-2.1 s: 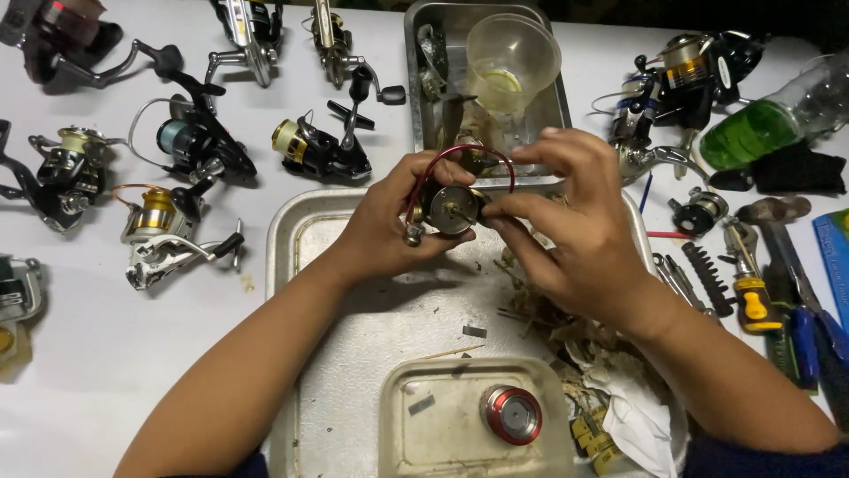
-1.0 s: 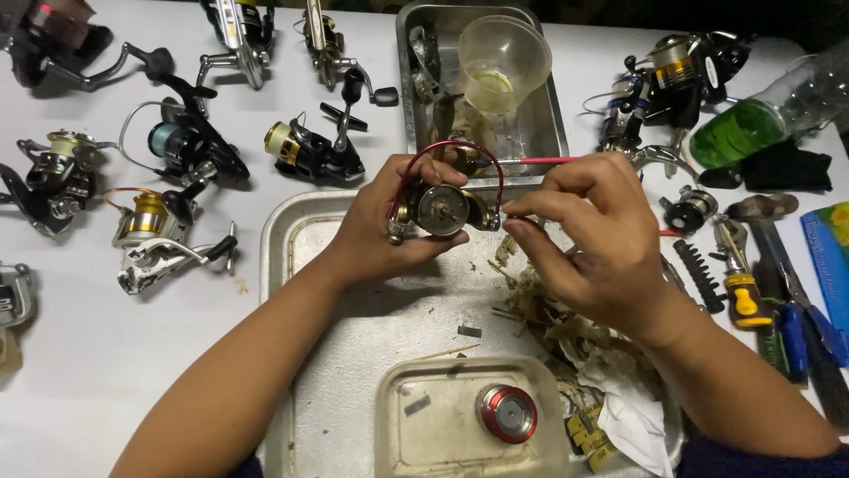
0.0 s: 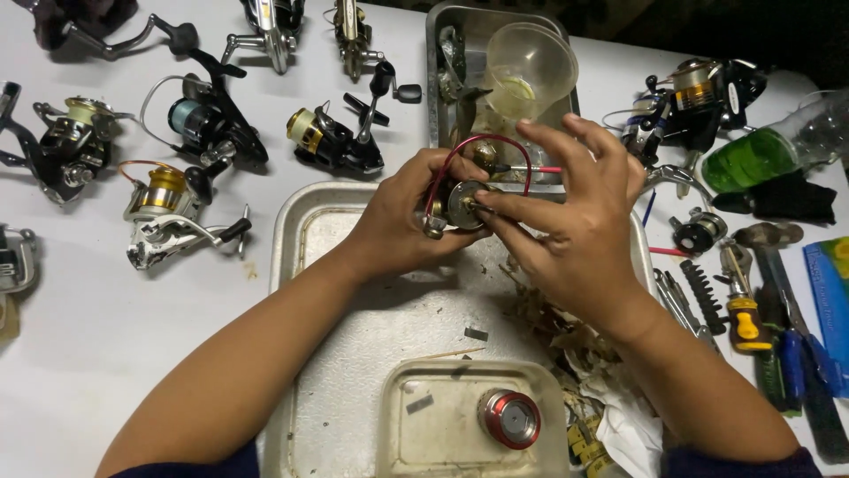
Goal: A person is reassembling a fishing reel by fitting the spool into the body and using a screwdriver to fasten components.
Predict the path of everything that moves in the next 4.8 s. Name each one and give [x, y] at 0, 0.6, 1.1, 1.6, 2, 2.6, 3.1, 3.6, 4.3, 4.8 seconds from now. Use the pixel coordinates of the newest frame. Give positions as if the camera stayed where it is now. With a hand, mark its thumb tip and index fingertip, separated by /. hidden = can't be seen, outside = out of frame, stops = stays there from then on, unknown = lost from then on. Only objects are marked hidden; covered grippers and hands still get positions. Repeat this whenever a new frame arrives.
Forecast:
fishing reel body with red bail: [468, 203] [476, 208] [471, 205] [466, 211] [455, 200] [442, 187] stops
screwdriver with clear and red handle: hidden hidden hidden hidden hidden [544, 330] [544, 330] [595, 340] [609, 349] outside
crumpled white tissue: [627, 418] [627, 418] [627, 418] [627, 418] [627, 418] [627, 418] [629, 393] [633, 403] stops
left hand: [485, 241]/[469, 175] [493, 243]/[478, 184] [477, 231]/[476, 176] [469, 231]/[473, 180] [463, 213]/[454, 170] [449, 192]/[439, 160] [456, 190]/[437, 156] [451, 190]/[435, 155] [455, 192]/[437, 159] [452, 196]/[445, 161]
right hand: [482, 216]/[484, 194] [494, 219]/[499, 203] [484, 228]/[482, 204] [505, 234]/[478, 205] [561, 221]/[551, 194] [566, 341]/[562, 328] [650, 365]/[648, 354] [656, 361]/[658, 345] [636, 361]/[636, 343] outside/[845, 257]

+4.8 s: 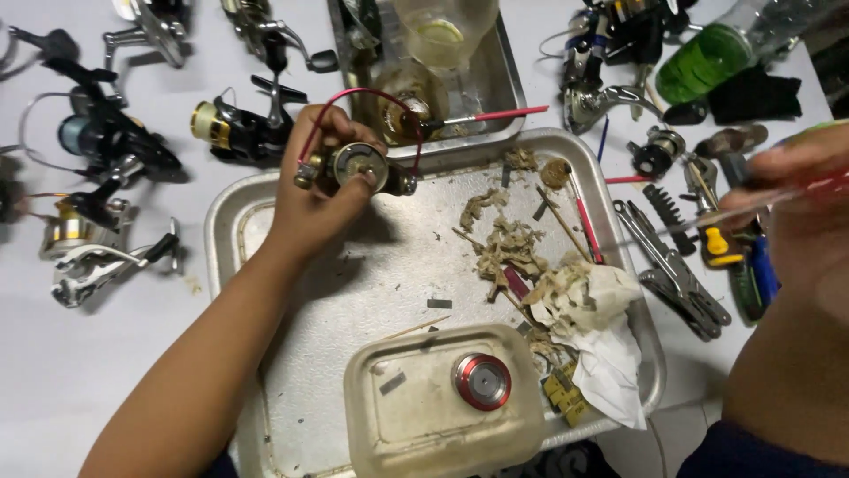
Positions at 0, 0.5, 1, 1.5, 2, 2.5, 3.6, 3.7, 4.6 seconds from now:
fishing reel body with red bail: [358, 165] [370, 168] [373, 170] [373, 171] [393, 174] [394, 177] [391, 183] [391, 183] [385, 179]
screwdriver with clear and red handle: [809, 189] [543, 137] [518, 139] [513, 145] [518, 155] [528, 174] [509, 182] [508, 181] [500, 177]
left hand: [368, 174]/[353, 137] [382, 178]/[365, 142] [381, 182]/[368, 141] [384, 184]/[368, 142] [414, 204]/[393, 141] [415, 209]/[394, 144] [408, 212]/[390, 153] [408, 212]/[390, 153] [405, 210]/[382, 152]
right hand: outside/[794, 160] [603, 135]/[639, 91] [573, 140]/[604, 103] [567, 146]/[591, 97] [589, 163]/[637, 86] [605, 181]/[675, 142] [566, 190]/[612, 140] [559, 193]/[609, 146] [597, 155]/[588, 138]

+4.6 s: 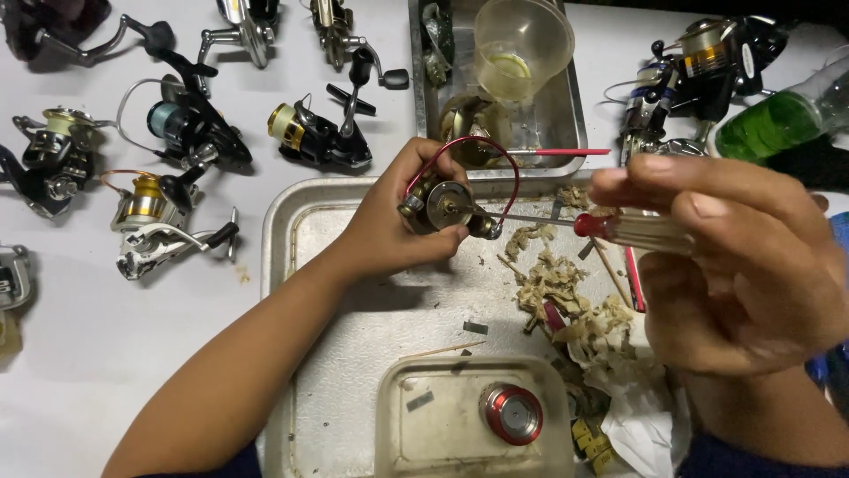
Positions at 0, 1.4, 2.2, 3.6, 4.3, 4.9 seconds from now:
fishing reel body with red bail: [448, 203] [445, 198] [449, 197] [420, 167] [405, 160] [446, 180]
red and silver spool: [512, 413] [512, 413] [512, 413] [512, 413] [505, 416] [551, 351]
screwdriver with clear and red handle: [590, 226] [582, 223] [597, 209] [592, 332] stops
left hand: [464, 235]/[450, 177] [463, 230]/[448, 173] [467, 227]/[451, 170] [427, 178]/[425, 134] [392, 152]/[404, 139] [471, 217]/[452, 155]
right hand: [681, 214]/[692, 203] [592, 231]/[649, 214] [620, 214]/[715, 170] [629, 228]/[613, 186] [523, 452]/[498, 396] [577, 393]/[567, 311]

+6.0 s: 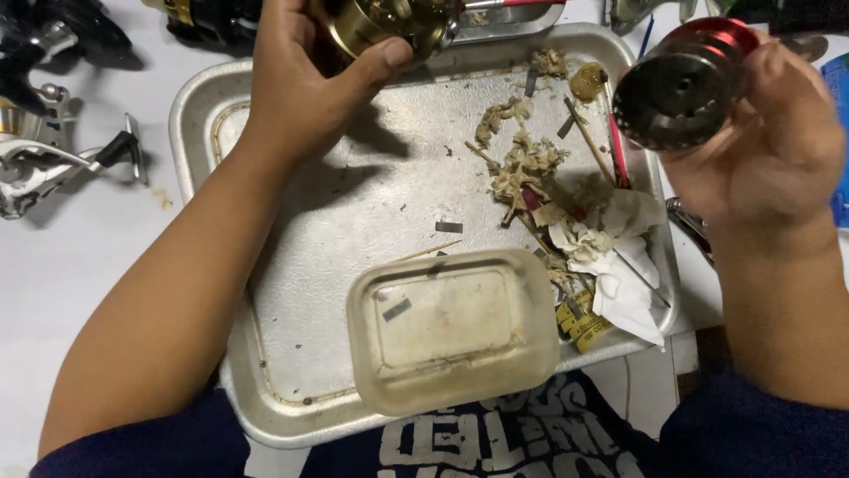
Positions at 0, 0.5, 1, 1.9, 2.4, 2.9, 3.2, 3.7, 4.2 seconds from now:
fishing reel body with red bail: [385, 24] [365, 7] [253, 16] [302, 20] hidden hidden hidden [298, 8] outside
red and silver spool: [683, 86] [725, 64] [633, 212] [473, 325] [615, 212] [504, 318] [477, 343] stops
translucent rectangular plastic container: [454, 331] [454, 331] [454, 331] [447, 333] [586, 169] [471, 320] [441, 345] stops
wooden toothpick: [418, 252] [418, 252] [418, 252] [418, 252] [418, 252] [418, 252] [418, 252] [403, 266] [446, 217]
left hand: [399, 49]/outside [376, 31]/outside outside outside/[247, 25] unknown
right hand: [758, 63]/[711, 85] [818, 43]/[776, 25] [684, 227]/[677, 184] [488, 272]/[473, 241] [673, 106]/[650, 111] [536, 246]/[518, 236] [484, 281]/[470, 270] [436, 259]/[439, 252] [485, 218]/[500, 227]

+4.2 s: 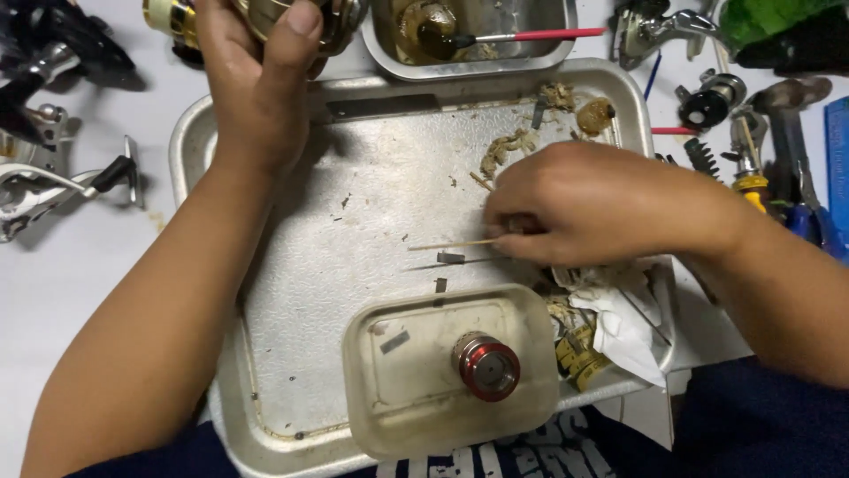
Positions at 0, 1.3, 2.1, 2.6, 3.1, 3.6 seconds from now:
fishing reel body with red bail: [312, 20] [309, 7] [359, 45] [390, 72] [435, 122] [450, 134]
red and silver spool: [486, 366] [486, 366] [488, 366] [516, 314] [575, 82] [540, 110]
wooden toothpick: [458, 243] [546, 262] stops
left hand: [302, 13]/outside [335, 33]/outside [389, 80]/[352, 13] [420, 119]/[384, 41] [480, 159]/[452, 66] [482, 177]/[470, 84]
right hand: [499, 248]/[512, 256] [540, 174]/[529, 153] [527, 402]/[507, 359] [547, 362]/[546, 305] [644, 80]/[618, 74] [577, 118]/[576, 97]

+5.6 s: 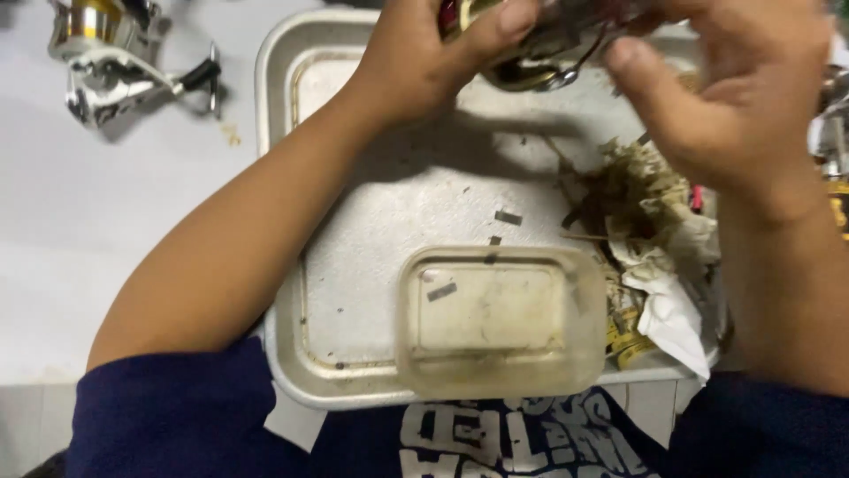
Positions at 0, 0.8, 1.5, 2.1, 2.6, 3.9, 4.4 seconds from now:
fishing reel body with red bail: [504, 33] [495, 33] [483, 21] [491, 11] [511, 46] [529, 50] [539, 58]
red and silver spool: [584, 20] [558, 36] [552, 30] [564, 20] [586, 57] [585, 63] [589, 72]
left hand: [522, 9]/outside [514, 80]/[531, 2] [502, 72]/outside [509, 55]/outside [546, 99]/outside [550, 103]/[548, 10] [565, 108]/[557, 18]
right hand: [612, 30]/[613, 18] [592, 92]/[604, 32] [584, 74]/[605, 32] [584, 87]/[618, 17] [598, 112]/outside [600, 100]/[633, 6] [650, 24]/[625, 12]

